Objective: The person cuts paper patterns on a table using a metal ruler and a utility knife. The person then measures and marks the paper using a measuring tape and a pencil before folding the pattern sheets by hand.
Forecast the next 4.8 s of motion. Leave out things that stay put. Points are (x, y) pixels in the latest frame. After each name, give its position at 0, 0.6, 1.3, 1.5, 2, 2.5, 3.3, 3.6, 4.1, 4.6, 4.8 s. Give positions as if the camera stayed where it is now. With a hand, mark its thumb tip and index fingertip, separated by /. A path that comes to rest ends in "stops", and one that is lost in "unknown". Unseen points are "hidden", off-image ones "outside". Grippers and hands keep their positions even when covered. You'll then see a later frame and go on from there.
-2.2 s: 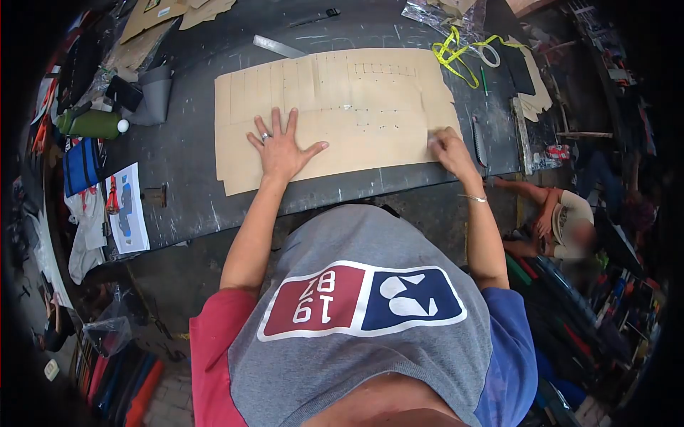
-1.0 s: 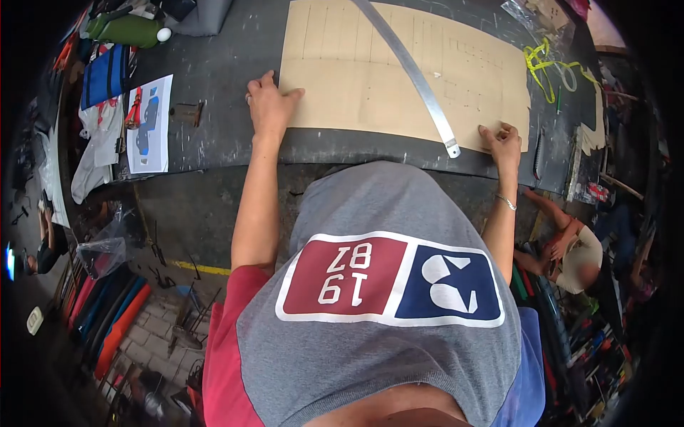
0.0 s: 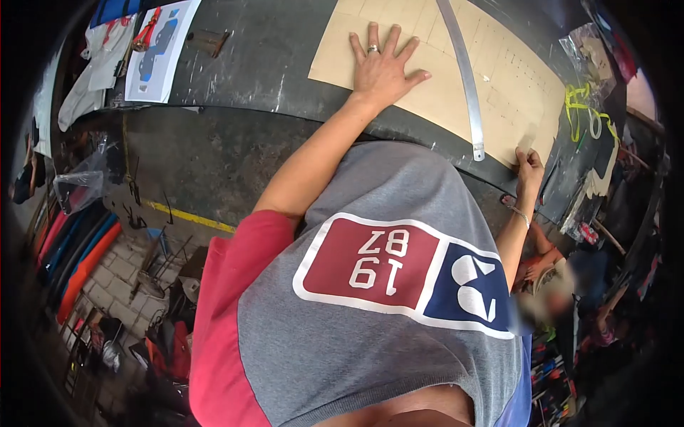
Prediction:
marked tan paper pattern: (449, 69) (447, 67) (452, 65) (448, 65) (447, 65) (444, 71) (445, 76) (444, 76) (441, 73) (425, 68) (435, 68)
large tan paper sheet with ragged edge: (456, 80) (457, 78) (458, 76) (455, 77) (454, 78) (452, 84) (452, 88) (451, 88) (449, 86) (430, 88) (444, 83)
right hand: (519, 148)/(519, 152) (515, 150)/(522, 166) (516, 150)/(522, 165) (515, 151)/(522, 165) (515, 151)/(521, 167) (512, 158)/(518, 175) (511, 162)/(518, 178) (511, 162)/(517, 176) (511, 167)/(518, 177) (512, 168)/(519, 171) (514, 170)/(523, 173)

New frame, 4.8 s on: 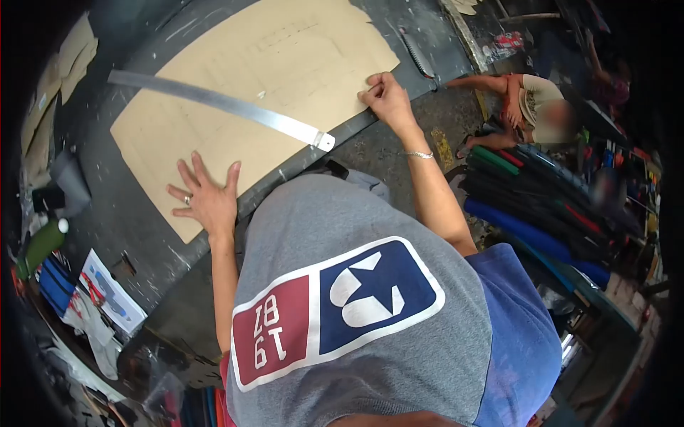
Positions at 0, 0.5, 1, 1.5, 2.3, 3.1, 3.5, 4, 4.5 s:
green pencil: outside outside outside outside (403, 31) (308, 99) (278, 79) (281, 83) (280, 84)
left hand: (238, 166)/(194, 155) (232, 140)/(198, 127) (326, 117)/(311, 101) (332, 83)/(327, 34) (331, 81)/(322, 39) (379, 410)/(328, 377) (385, 361)/(314, 339) (421, 359)/(403, 363) (447, 369)/(436, 358)
right hand: (361, 95)/(373, 85) (424, 37)/(427, 38) outside outside (394, 32)/(389, 22) (292, 94)/(289, 86) (272, 86)/(265, 76) (274, 87)/(267, 83) (272, 89)/(267, 86)

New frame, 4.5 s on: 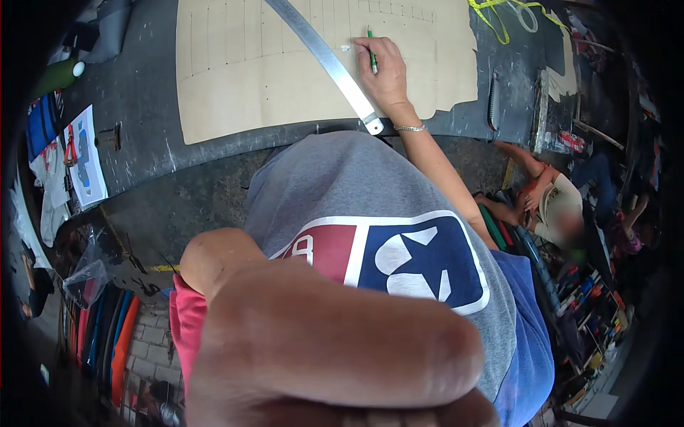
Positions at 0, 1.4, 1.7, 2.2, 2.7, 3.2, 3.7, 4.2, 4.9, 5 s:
marked tan paper pattern: (310, 59) (313, 47) (302, 49) outside (313, 5) (316, 0) outside outside outside outside
long metal ruler: (324, 56) (495, 62) (514, 77) outside (303, 3) outside outside stops
green pencil: (372, 51) (517, 152) (515, 166) (478, 76) outside outside outside (493, 28) (526, 27) (520, 51)
yellow measuring tape: (492, 16) (492, 16) (492, 16) (492, 16) (492, 16) (492, 16) (492, 16) (492, 16) (525, 1) outside
left hand: (457, 406)/(467, 395) (364, 23)/outside outside (220, 22)/(225, 33) (245, 45)/(254, 50) (248, 47)/(257, 55) (274, 31)/(278, 40) (272, 38)/(279, 48) (321, 49)/(309, 37) (397, 67)/(380, 3)
right hand: (362, 50)/(358, 44) (504, 128)/(501, 136) (503, 141)/(498, 151) (442, 74)/(460, 69) outside outside outside (483, 25)/(474, 18) (498, 14)/(497, 14) (473, 33)/(468, 22)

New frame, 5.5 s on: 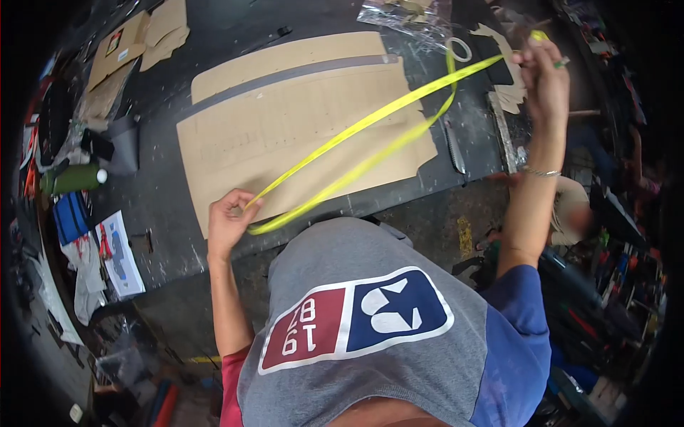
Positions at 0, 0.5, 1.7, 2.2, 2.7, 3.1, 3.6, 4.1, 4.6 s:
green pencil: (559, 64) (358, 176) (328, 127) (353, 94) (318, 120) (315, 111) (322, 105) (323, 97) (321, 97)
yellow measuring tape: (395, 107) (336, 186) (307, 135) (309, 125) (292, 132) (286, 122) (283, 118) stops
left hand: (257, 203)/(253, 202) (341, 199)/(336, 198) (226, 167)/(228, 166) (210, 159)/(206, 157) (231, 158)/(212, 148) (230, 153)/(209, 143) stops
right hand: (529, 42)/(524, 40) (339, 192)/(333, 177) (315, 147)/(325, 140) (358, 100)/(350, 86) (324, 127)/(318, 117) (315, 121)/(315, 113) (311, 111)/(319, 105) (309, 108)/(320, 102) (308, 107)/(321, 107)

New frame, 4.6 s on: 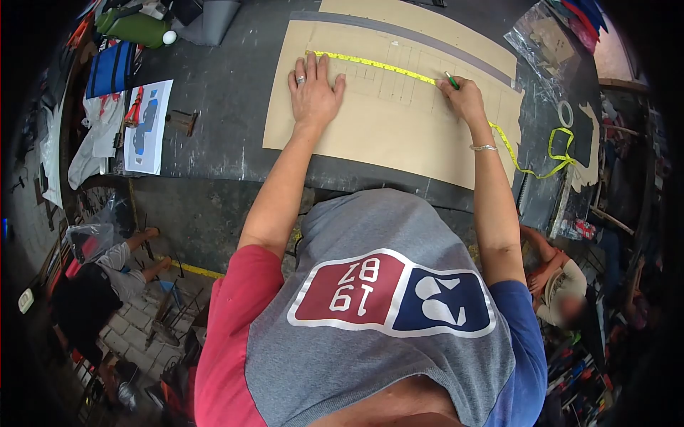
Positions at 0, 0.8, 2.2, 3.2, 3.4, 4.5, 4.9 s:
green pencil: (452, 81) (452, 81) (530, 124) (527, 126) (527, 126) (524, 126) (499, 151)
yellow measuring tape: (406, 73) (411, 74) (477, 101) (474, 103) (474, 103) (464, 93) (439, 82)
left hand: (342, 77)/(323, 56) (342, 77)/(322, 54) (354, 79)/(329, 54) (350, 75)/(334, 53) (349, 75)/(334, 54) (337, 62)/(314, 42) (326, 18)/(319, 29)
right hand: (437, 82)/(445, 89) (438, 84)/(444, 86) (520, 126)/(523, 127) (523, 124)/(525, 126) (523, 124)/(525, 125) (517, 120)/(517, 125) (484, 143)/(485, 148)

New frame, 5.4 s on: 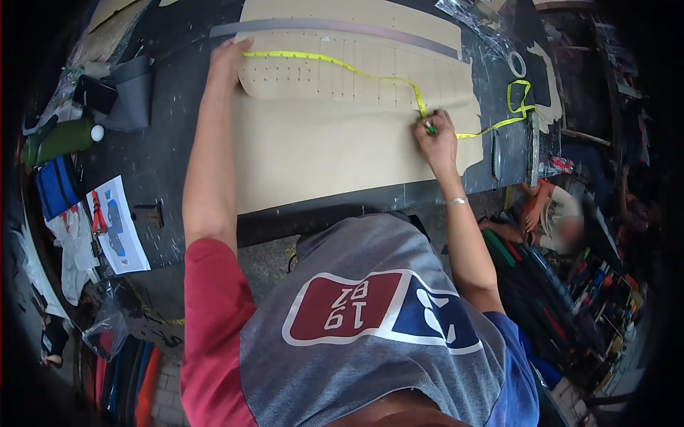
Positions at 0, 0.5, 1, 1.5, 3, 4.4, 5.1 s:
marked tan paper pattern: (351, 48) (302, 22) (366, 40) stops
long metal ruler: (347, 27) hidden hidden hidden outside outside hidden
green pencil: (431, 128) (409, 105) (432, 143) (473, 143) (468, 117) stops
yellow measuring tape: (390, 79) (363, 72) (404, 145) (432, 148) (359, 130) (345, 126) (370, 125)
left hand: (251, 38)/(249, 39) outside (395, 149)/(396, 139) (360, 178)/(353, 171) (267, 171)/(241, 160) (263, 168)/(235, 160) (269, 164)/(241, 156)
right hand: (418, 125)/(426, 123) (395, 105)/(396, 101) (422, 143)/(424, 138) (461, 146)/(459, 135) (452, 119)/(454, 122) (454, 117)/(455, 117) (455, 118)/(460, 126)

